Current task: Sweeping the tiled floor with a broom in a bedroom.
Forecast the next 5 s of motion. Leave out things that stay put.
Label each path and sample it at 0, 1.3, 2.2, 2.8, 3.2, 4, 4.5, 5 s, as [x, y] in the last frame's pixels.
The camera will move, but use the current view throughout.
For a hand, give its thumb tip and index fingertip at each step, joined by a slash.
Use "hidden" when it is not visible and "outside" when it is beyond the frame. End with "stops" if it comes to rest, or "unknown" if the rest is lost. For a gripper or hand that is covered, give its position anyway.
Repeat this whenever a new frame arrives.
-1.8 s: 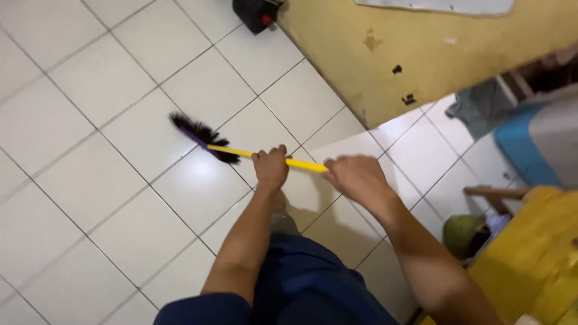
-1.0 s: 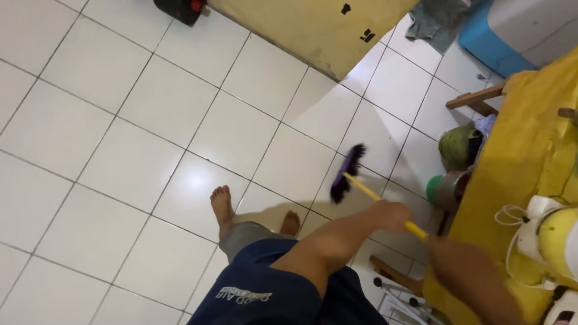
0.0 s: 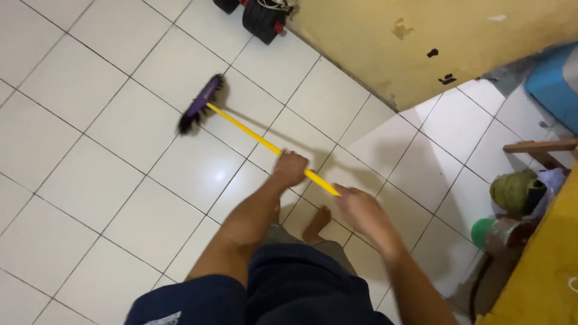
broom with yellow handle and purple head: [257, 138] [381, 125] [230, 63] [375, 61] [306, 29] outside outside outside
left hand: [310, 175]/[302, 171] [418, 164]/[399, 165] [296, 101]/[294, 101] [414, 95]/[410, 97] [352, 61]/[354, 62] [251, 10]/[250, 7] [273, 5]/[273, 12] outside
right hand: [340, 200]/[335, 185] [433, 175]/[431, 163] [323, 95]/[314, 82] [431, 82]/[434, 77] [363, 38]/[369, 37] outside outside outside

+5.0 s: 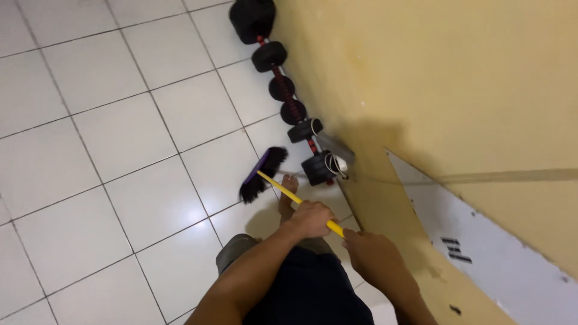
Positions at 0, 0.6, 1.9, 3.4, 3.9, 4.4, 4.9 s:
broom with yellow handle and purple head: [287, 192] [288, 124] [246, 28] outside outside outside outside
left hand: [328, 229]/[336, 226] [327, 144]/[324, 146] [286, 61]/[283, 63] outside outside outside outside
right hand: [346, 244]/[349, 240] [351, 145]/[346, 140] [293, 35]/[288, 34] outside outside outside outside

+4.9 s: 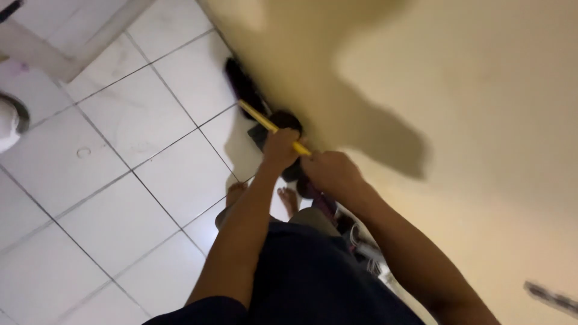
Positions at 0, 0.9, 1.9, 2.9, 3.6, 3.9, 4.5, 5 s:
broom with yellow handle and purple head: [266, 124] [259, 137] [214, 59] outside [150, 40] [194, 5] [164, 142] outside
left hand: [305, 144]/[297, 144] [293, 165]/[282, 166] [260, 83]/[259, 79] outside [218, 41]/[214, 37] [253, 8]/[248, 10] [222, 113]/[216, 108] [191, 251]/[200, 259]
right hand: [314, 175]/[314, 168] [299, 197]/[296, 189] [269, 78]/[267, 74] outside outside outside [223, 131]/[222, 122] [201, 271]/[187, 264]

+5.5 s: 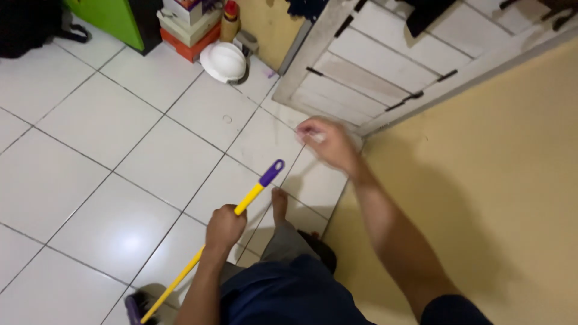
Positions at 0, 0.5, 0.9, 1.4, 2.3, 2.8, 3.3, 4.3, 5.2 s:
broom with yellow handle and purple head: [199, 256] [213, 224] [219, 224] [217, 231] [203, 233] [198, 256] [200, 270] outside [210, 203]
white wooden plank door: [415, 56] [399, 31] [401, 21] [403, 30] [423, 74] [434, 126] [365, 166] stops
left hand: [242, 210]/[239, 215] [234, 200]/[230, 205] [242, 204]/[238, 210] [241, 206]/[238, 216] [227, 198]/[222, 204] [230, 222]/[225, 223] [235, 242]/[233, 242] [177, 324]/[180, 322] [251, 228]/[239, 226]
right hand: [298, 138]/[298, 131] outside outside outside/[363, 7] [382, 109]/[388, 118] [410, 173]/[410, 162] [428, 212]/[427, 201] [205, 310]/[175, 317] [290, 160]/[275, 159]

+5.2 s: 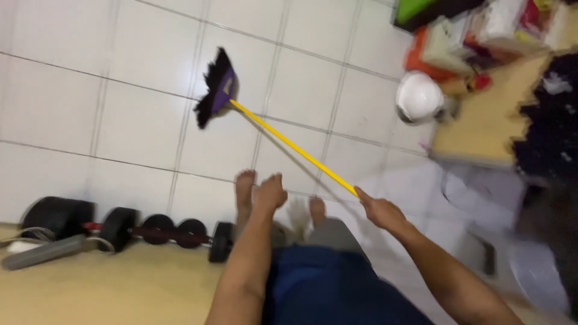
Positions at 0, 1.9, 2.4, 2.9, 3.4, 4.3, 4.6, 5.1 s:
broom with yellow handle and purple head: [289, 143] [381, 187] [100, 165] outside outside outside [307, 41] [363, 63]
left hand: [280, 190]/[276, 178] [283, 186]/[277, 172] [188, 170]/[169, 144] [83, 112]/[76, 107] [17, 76]/[12, 74] [254, 49]/[250, 23] [313, 110]/[318, 90] [350, 123]/[356, 115]
right hand: [361, 204]/[355, 189] [503, 243]/[495, 225] [234, 163]/[212, 150] [104, 86]/[87, 79] outside [271, 35]/[273, 39] [334, 115]/[335, 119] [365, 105]/[371, 119]

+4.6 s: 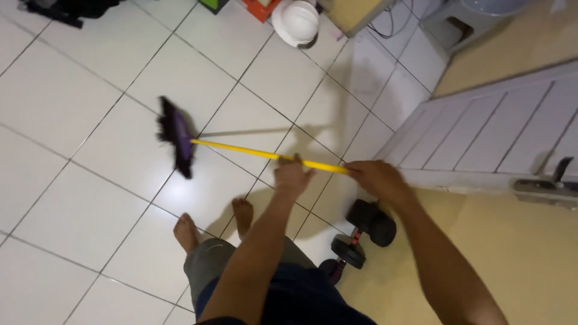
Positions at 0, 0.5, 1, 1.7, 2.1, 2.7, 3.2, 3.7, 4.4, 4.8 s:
broom with yellow handle and purple head: [257, 153] [321, 134] [106, 188] [49, 155] [182, 84] [341, 86] [379, 61] [130, 59] outside outside
left hand: [315, 171]/[294, 154] [361, 164]/[351, 150] [190, 189]/[184, 176] [121, 169]/[118, 158] [227, 120]/[227, 110] [374, 125]/[371, 118] [401, 100]/[402, 89] [203, 59]/[198, 51] outside [66, 26]/[65, 27]
right hand: [348, 174]/[345, 168] [394, 186]/[397, 176] [222, 186]/[228, 177] [145, 173]/[132, 166] [253, 127]/[248, 121] [420, 124]/[413, 120] [449, 94]/[445, 96] [226, 11]/[224, 6] outside outside

